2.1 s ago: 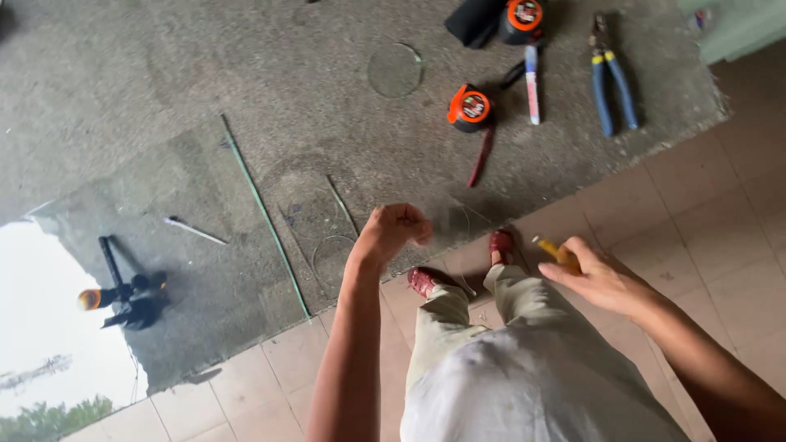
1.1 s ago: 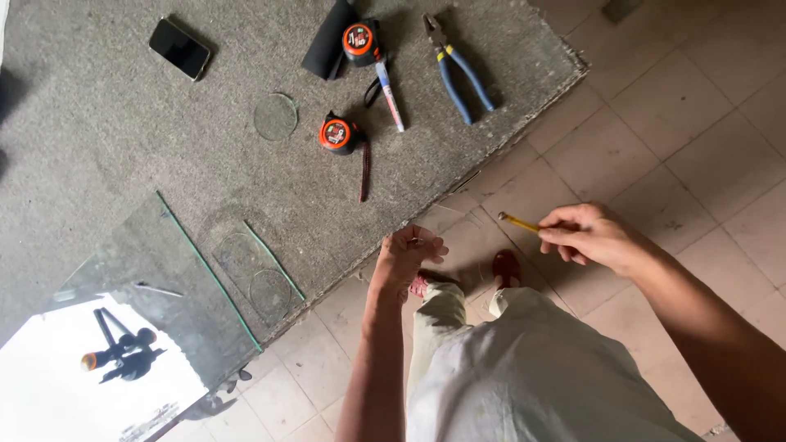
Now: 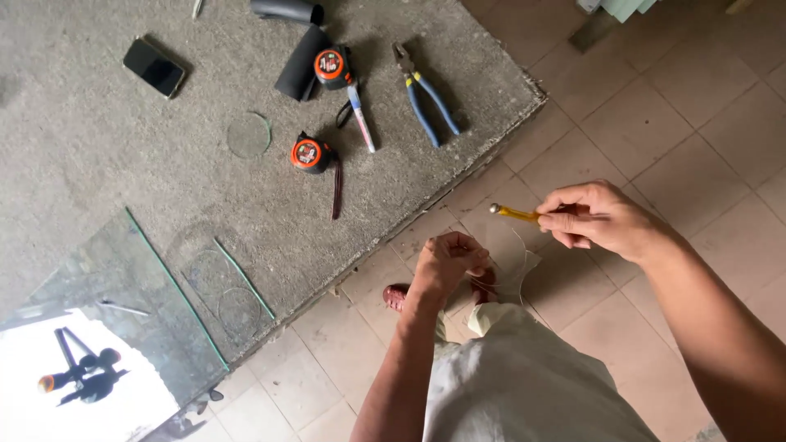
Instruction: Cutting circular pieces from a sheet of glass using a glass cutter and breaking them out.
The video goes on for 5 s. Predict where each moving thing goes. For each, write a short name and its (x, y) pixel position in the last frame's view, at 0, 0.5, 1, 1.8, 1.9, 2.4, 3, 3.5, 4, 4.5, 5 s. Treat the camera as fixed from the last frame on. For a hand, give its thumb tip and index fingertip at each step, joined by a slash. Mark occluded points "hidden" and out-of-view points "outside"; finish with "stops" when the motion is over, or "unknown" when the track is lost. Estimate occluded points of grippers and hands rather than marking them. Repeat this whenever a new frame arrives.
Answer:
yellow-handled glass cutter: (521, 215) (510, 203) (527, 237) (553, 209) (536, 188) (489, 188) (506, 223) (528, 228) (383, 118) (379, 111) (379, 111)
blue-handled pliers: (421, 92) (421, 92) (421, 92) (421, 92) (421, 92) (421, 92) (421, 92) (421, 92) (421, 92) (444, 98) (402, 295)
round clear glass piece: (495, 255) (458, 241) (444, 218) (470, 215) (454, 210) (417, 239) (471, 255) (386, 255) (311, 288) (315, 250) (327, 247)
left hand: (488, 253)/(482, 253) (445, 242)/(441, 245) (447, 234)/(434, 231) (466, 219)/(467, 222) (453, 223)/(454, 225) (412, 246)/(405, 252) (465, 260)/(457, 251) (379, 259)/(374, 249) (304, 292)/(302, 290) (306, 243)/(310, 235) (327, 250)/(302, 241)
right hand: (536, 226)/(532, 229) (527, 217)/(523, 218) (546, 257)/(549, 257) (558, 221)/(562, 213) (551, 213)/(552, 210) (499, 217)/(502, 214) (484, 244)/(484, 249) (507, 235)/(518, 239) (392, 145)/(389, 121) (444, 121)/(450, 122) (411, 316)/(407, 320)

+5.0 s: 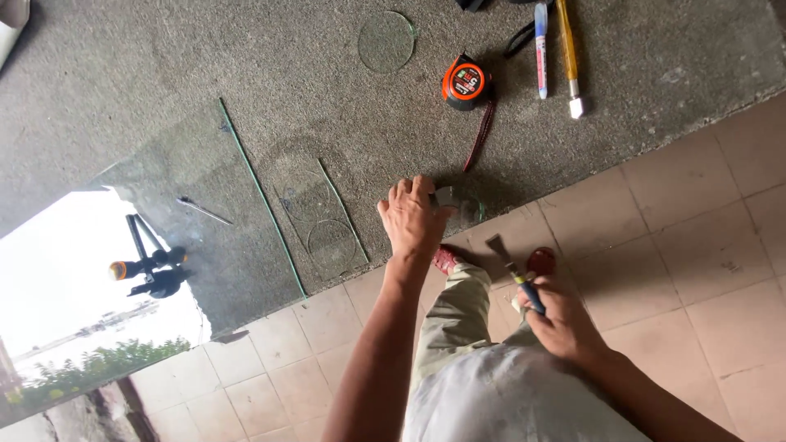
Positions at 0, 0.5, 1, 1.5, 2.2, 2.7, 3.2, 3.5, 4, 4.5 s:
yellow-handled glass cutter: (569, 52) (569, 52) (569, 52) (569, 52) (569, 52) (569, 52) (602, 41) (471, 60) (287, 161) (309, 215)
blue-handled pliers: (521, 279) (504, 273) (504, 273) (503, 273) (657, 229) (656, 39) (659, 114) hidden hidden hidden
round clear glass piece: (456, 206) (461, 206) (462, 206) (462, 206) (441, 189) (379, 52) (385, 49) stops
clear glass piece with scored circle: (330, 239) (330, 239) (330, 239) (330, 239) (330, 239) (330, 239) (330, 239) (330, 239) (337, 257) (349, 270)
clear glass piece with blue marking: (307, 194) (307, 194) (307, 194) (307, 194) (307, 194) (307, 194) (307, 194) (307, 194) (310, 209) (327, 224)
left hand: (453, 209)/(428, 192) (458, 212)/(433, 191) (459, 212)/(431, 190) (459, 212)/(431, 191) (426, 190)/(420, 178) (359, 69)/(347, 69) (361, 101)/(340, 101) (362, 302)/(362, 308) (327, 288)/(345, 292) (337, 292)/(348, 299)
right hand: (530, 305)/(524, 308) (518, 299)/(514, 293) (515, 295)/(515, 289) (517, 294)/(514, 287) (636, 269)/(627, 254) (633, 82)/(652, 63) (600, 72)/(620, 82) (473, 106)/(484, 116) (310, 177)/(306, 167) (297, 237)/(313, 246)

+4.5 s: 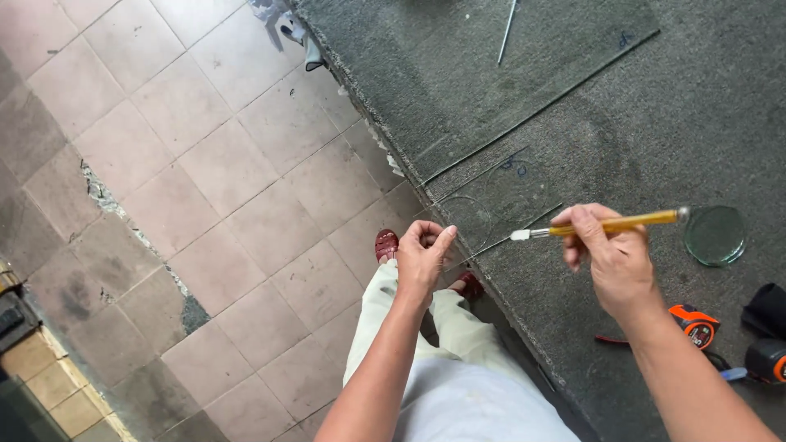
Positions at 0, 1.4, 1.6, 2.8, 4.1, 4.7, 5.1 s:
yellow-handled glass cutter: (608, 225) (542, 258) (549, 269) (510, 227) (678, 329) (651, 380) (619, 353)
clear glass piece with scored circle: (473, 227) (466, 226) (469, 225) (459, 230) (525, 276) (600, 268) (599, 268)
clear glass piece with blue marking: (522, 193) (516, 187) (517, 184) (507, 179) (497, 203) stops
left hand: (454, 225)/(443, 235) (454, 226)/(449, 233) (454, 226)/(449, 232) (449, 232)/(445, 237) (502, 279)/(502, 263) (540, 327)/(528, 338) (549, 276)/(549, 263)
right hand: (573, 209)/(552, 222) (512, 240)/(526, 251) (515, 253)/(532, 267) (480, 212)/(495, 224) (665, 291)/(639, 302) (632, 345)/(635, 348) (607, 324)/(611, 332)

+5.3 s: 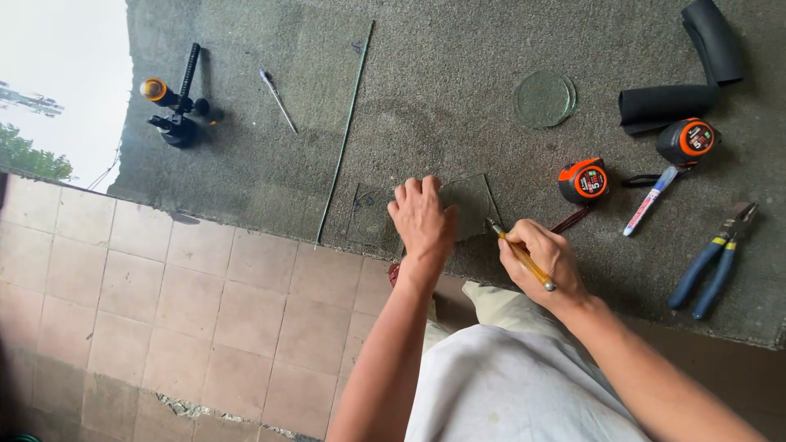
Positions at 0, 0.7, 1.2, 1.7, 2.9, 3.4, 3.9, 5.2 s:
yellow-handled glass cutter: (523, 257) (579, 278) (529, 357) (573, 395) (642, 434) (602, 407) (552, 389) (462, 184)
clear glass piece with scored circle: (464, 206) (469, 228) (500, 316) (544, 355) (601, 379) (505, 262) (548, 104) (534, 113)
clear glass piece with blue marking: (375, 215) (375, 215) (375, 215) (375, 215) (375, 215) (375, 215) (375, 215) (387, 235)
left hand: (456, 214)/(438, 191) (455, 222)/(447, 211) (480, 307)/(480, 308) (500, 344)/(521, 351) (596, 389)/(584, 387) (499, 249)/(491, 246) (517, 126)/(502, 107) (390, 253)/(386, 266)
right hand: (505, 240)/(513, 245) (546, 259)/(545, 277) (538, 383)/(525, 366) (578, 423)/(566, 412) outside (599, 425)/(590, 426) (533, 400)/(532, 397) (437, 194)/(437, 209)

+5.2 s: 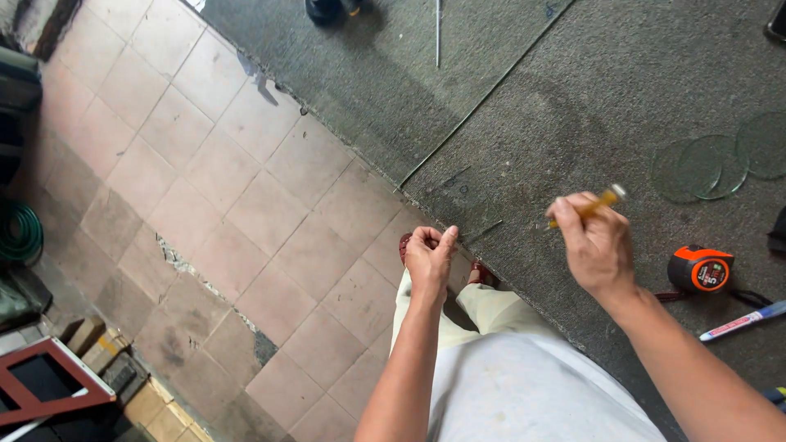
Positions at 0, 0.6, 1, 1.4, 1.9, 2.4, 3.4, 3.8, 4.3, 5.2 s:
yellow-handled glass cutter: (592, 206) (567, 232) (541, 244) (534, 243) (541, 258) (507, 196) (582, 253) (494, 344) (503, 393) (547, 387)
clear glass piece with blue marking: (464, 211) (463, 214) (461, 212) (461, 212) (464, 212) (466, 213) (456, 249) (455, 288) (491, 324) (518, 352)
left hand: (456, 228)/(445, 239) (463, 223)/(454, 236) (454, 224)/(448, 236) (456, 225)/(449, 236) (456, 224)/(449, 236) (456, 225)/(448, 237) (439, 248)/(433, 247) (453, 262)/(447, 262) (481, 304)/(475, 301) (495, 351)/(490, 344)
right hand: (560, 202)/(546, 216) (529, 222)/(529, 220) (507, 228)/(512, 230) (504, 227)/(513, 237) (512, 244)/(525, 257) (476, 184)/(484, 188) (555, 265)/(546, 269) (507, 366)/(499, 366) (506, 411)/(494, 419) (543, 413)/(527, 419)

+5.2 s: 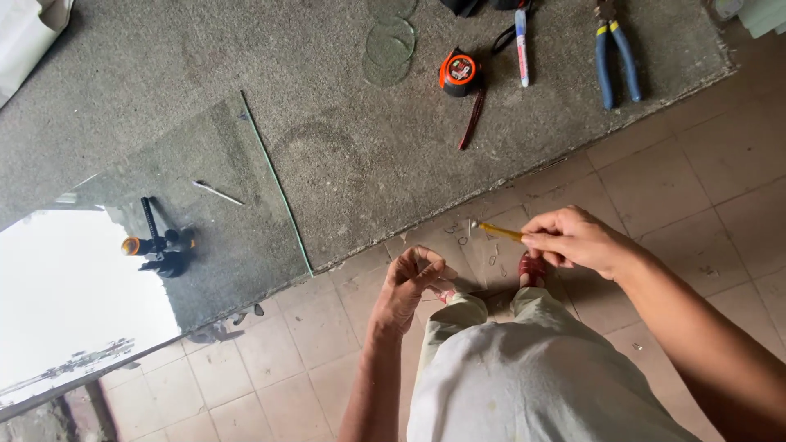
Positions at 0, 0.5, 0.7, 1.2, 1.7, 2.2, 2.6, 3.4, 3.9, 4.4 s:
yellow-handled glass cutter: (504, 232) (521, 242) (518, 250) (502, 221) (497, 180) (441, 195) (435, 198) (437, 202) (482, 194) (488, 236)
clear glass piece with blue marking: (452, 246) (457, 251) (459, 254) (462, 260) (391, 193) (387, 199) (388, 198) (387, 198) (395, 190) (433, 228)
left hand: (445, 263)/(441, 265) (431, 252)/(431, 250) (438, 251)/(433, 245) (444, 259)/(445, 250) (376, 210)/(374, 222) (374, 232)/(370, 230) (381, 227)/(379, 223) (379, 220)/(380, 223) (389, 198)/(385, 204) (420, 226)/(417, 229)
right hand: (523, 246)/(527, 262) (542, 256)/(538, 266) (531, 260)/(526, 271) (482, 250)/(488, 258) (469, 181)/(464, 186) (412, 196)/(414, 195) (411, 202)/(411, 202) (415, 197)/(423, 199) (451, 191)/(464, 204) (502, 247)/(495, 250)

